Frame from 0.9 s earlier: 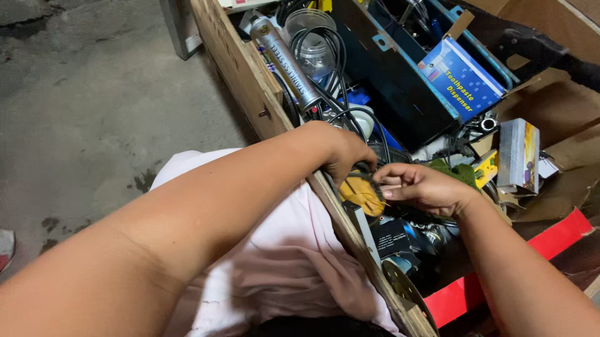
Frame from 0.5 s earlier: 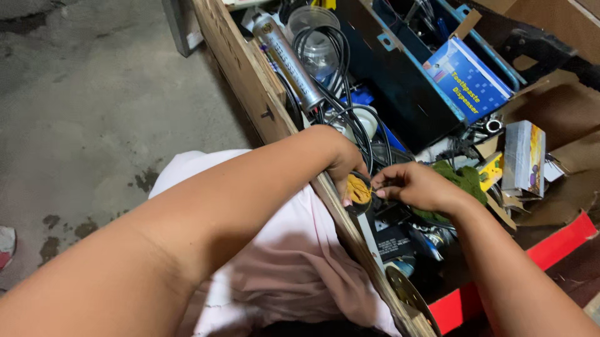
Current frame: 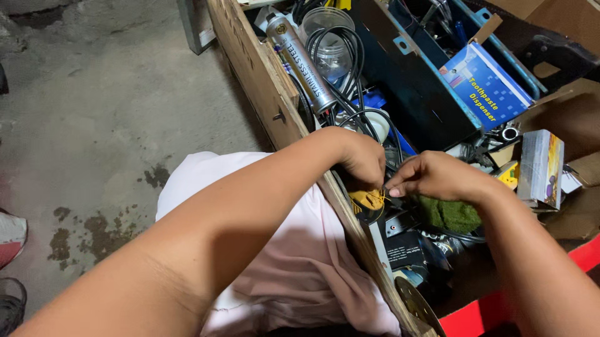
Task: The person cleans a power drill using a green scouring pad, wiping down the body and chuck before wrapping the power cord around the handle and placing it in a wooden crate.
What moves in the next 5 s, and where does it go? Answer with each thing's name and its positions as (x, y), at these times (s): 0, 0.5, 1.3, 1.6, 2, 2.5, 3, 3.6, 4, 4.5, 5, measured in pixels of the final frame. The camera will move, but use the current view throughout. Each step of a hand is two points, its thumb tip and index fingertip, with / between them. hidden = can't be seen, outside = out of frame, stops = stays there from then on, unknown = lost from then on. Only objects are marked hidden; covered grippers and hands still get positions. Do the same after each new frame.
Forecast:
yellow and black corded power drill: (367, 201) (367, 198) (379, 197) (383, 200) (382, 202) (384, 186) (384, 196) (385, 207) (364, 194) (353, 189) (358, 197)
blue and black cardboard product box: (405, 254) (405, 254) (405, 254) (405, 254) (405, 254) (405, 254) (405, 254) (405, 254) (405, 254) (405, 254) (421, 242)
left hand: (369, 187)/(375, 179) (379, 187)/(384, 173) (347, 166)/(352, 163) (351, 169)/(353, 168) (366, 181)/(358, 170) (361, 210)/(366, 176) (372, 222)/(386, 220) (361, 215)/(365, 215) (369, 172)/(371, 164) (356, 176)/(360, 167) (374, 213)/(362, 201)
right hand: (391, 191)/(387, 187) (395, 177)/(386, 176) (376, 146)/(376, 148) (374, 165)/(387, 179) (375, 164)/(397, 178) (373, 159)/(368, 173) (378, 167)/(369, 181) (375, 166)/(360, 182) (362, 184)/(362, 183) (410, 272)/(402, 219) (455, 262)/(425, 204)

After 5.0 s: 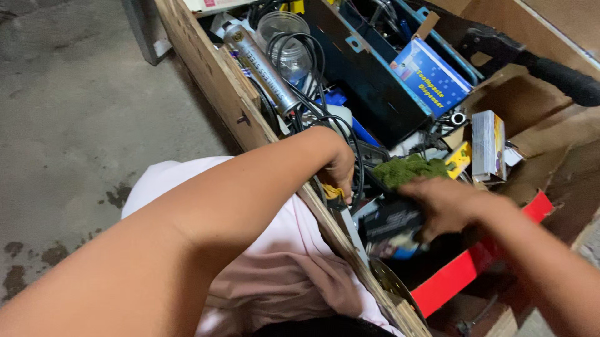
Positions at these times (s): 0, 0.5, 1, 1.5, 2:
yellow and black corded power drill: (332, 193) (331, 195) (333, 204) (343, 199) (349, 204)
blue and black cardboard product box: (393, 227) (418, 175) (419, 170) (421, 157) (427, 148)
left hand: (348, 206)/(336, 197) (355, 194)/(339, 181) (353, 214)/(355, 187) (356, 196)/(353, 187) (330, 215)/(352, 196)
right hand: (425, 242)/(393, 193) (446, 164)/(446, 159) (445, 161)/(453, 158) (453, 148)/(454, 151) (460, 141)/(461, 144)

